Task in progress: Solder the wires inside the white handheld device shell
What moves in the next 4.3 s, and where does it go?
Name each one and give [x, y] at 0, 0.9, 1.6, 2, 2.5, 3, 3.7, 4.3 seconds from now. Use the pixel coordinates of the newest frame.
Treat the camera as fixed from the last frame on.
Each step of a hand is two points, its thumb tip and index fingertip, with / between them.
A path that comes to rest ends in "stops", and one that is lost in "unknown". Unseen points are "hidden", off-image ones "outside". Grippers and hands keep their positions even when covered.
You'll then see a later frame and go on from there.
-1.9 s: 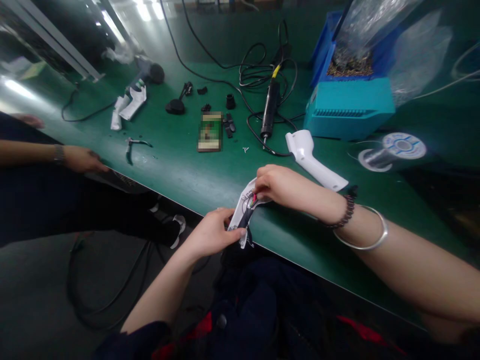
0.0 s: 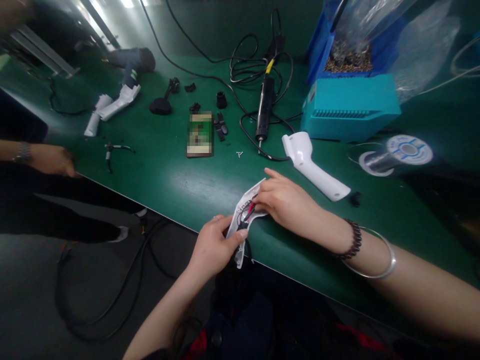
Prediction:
open white device shell with wires and black plug head: [244, 211] [244, 209] [252, 206] [252, 205] [252, 208] [254, 208] [256, 208] [258, 211]
left hand: [244, 230]/[241, 236] [243, 225]/[240, 225] [244, 226]/[238, 223] [246, 230]/[244, 224] [244, 230]/[244, 217] [244, 233]/[247, 217] [244, 233]/[245, 215] [249, 237]/[249, 223]
right hand: [255, 205]/[256, 209] [253, 205]/[244, 193] [265, 247]/[265, 244] [285, 239]/[282, 248] [276, 231]/[269, 232] [251, 266]/[242, 262] [285, 231]/[284, 242] [251, 164]/[249, 167]

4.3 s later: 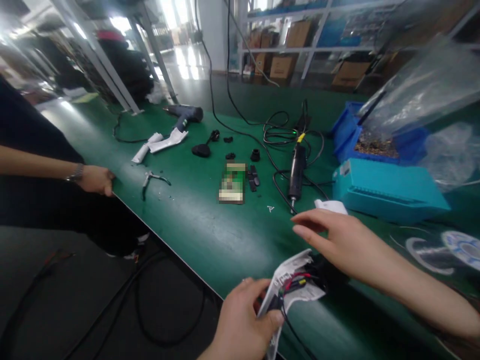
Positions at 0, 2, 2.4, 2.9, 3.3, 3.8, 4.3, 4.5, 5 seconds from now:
open white device shell with wires and black plug head: [293, 282] hidden hidden [306, 295] [291, 276] [288, 280] [301, 304] [296, 298] [272, 249]
right hand: [295, 228]/[289, 228] [242, 231]/[237, 237] [250, 235]/[246, 250] [262, 219]/[259, 221] [352, 264]/[342, 250] [332, 293]/[312, 249] outside/[326, 266] [336, 316]/[314, 251] [303, 353]/[288, 328]

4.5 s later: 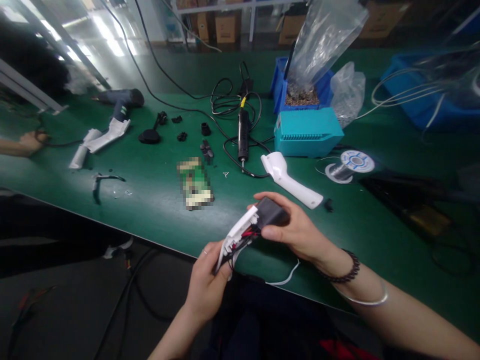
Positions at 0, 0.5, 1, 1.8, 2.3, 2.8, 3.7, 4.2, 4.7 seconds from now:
open white device shell with wires and black plug head: [243, 233] [221, 205] [221, 204] [222, 205] [225, 207] [228, 206] [226, 204] [230, 210] [232, 207]
left hand: [231, 257]/[235, 246] [223, 233]/[218, 224] [224, 231]/[220, 221] [224, 229]/[222, 217] [224, 229]/[223, 216] [222, 230]/[225, 218] [223, 231]/[229, 221] [216, 226]/[234, 225] [222, 227]/[230, 220]
right hand: [258, 230]/[253, 196] [252, 267]/[243, 257] [244, 274]/[231, 269] [276, 203]/[265, 202] unknown

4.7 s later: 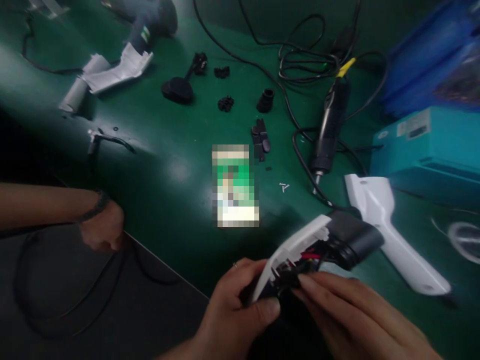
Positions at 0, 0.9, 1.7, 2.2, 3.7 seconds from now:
open white device shell with wires and black plug head: [300, 258] [290, 247] [289, 254] [282, 251] [287, 242]
left hand: [287, 303]/[286, 273] [276, 289]/[276, 262] [280, 293]/[280, 262] [278, 291]/[278, 261] [287, 294]/[286, 274]
right hand: [318, 298]/[297, 286] [299, 275]/[288, 264] [315, 276]/[303, 286] [298, 262]/[289, 275] unknown

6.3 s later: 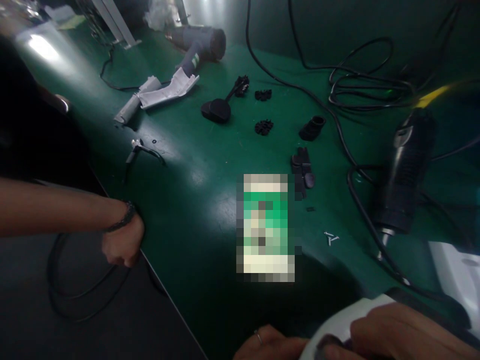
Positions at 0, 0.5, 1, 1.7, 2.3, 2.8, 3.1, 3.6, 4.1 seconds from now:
open white device shell with wires and black plug head: hidden hidden [352, 347] [351, 345] outside outside outside outside outside

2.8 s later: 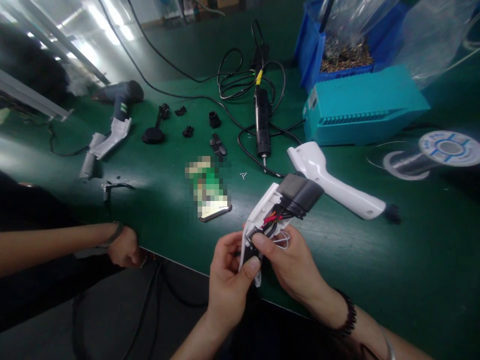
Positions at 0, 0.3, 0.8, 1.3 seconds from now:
left hand: [260, 258]/[245, 237] [257, 252]/[244, 234] [259, 250]/[244, 230] [259, 251]/[243, 224]
right hand: [253, 237]/[252, 229] [249, 237]/[255, 221] [258, 223]/[258, 214] [253, 232]/[254, 219]

